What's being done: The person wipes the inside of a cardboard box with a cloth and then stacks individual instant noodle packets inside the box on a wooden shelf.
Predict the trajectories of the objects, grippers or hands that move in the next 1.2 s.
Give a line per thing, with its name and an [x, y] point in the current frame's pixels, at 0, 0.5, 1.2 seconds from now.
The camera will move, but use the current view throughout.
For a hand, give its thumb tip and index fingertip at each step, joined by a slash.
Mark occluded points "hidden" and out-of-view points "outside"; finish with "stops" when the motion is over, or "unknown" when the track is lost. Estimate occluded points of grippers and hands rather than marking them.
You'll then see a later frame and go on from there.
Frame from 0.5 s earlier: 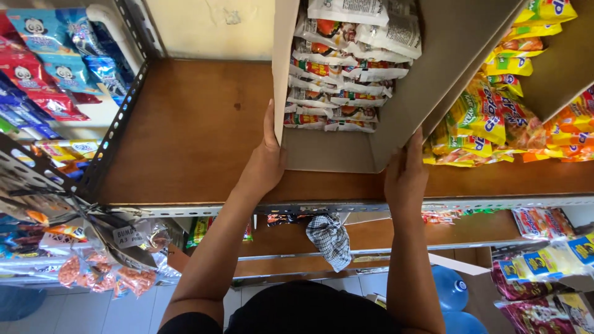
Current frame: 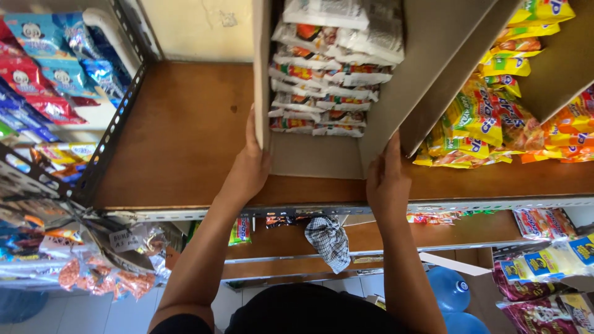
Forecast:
open cardboard box of white noodle packets: [334, 83] [287, 75] [194, 48]
left hand: [265, 154]/[245, 108] [222, 152]/[193, 109] [138, 131]/[102, 90]
right hand: [378, 159]/[398, 129] [337, 160]/[358, 124] [253, 134]/[270, 98]

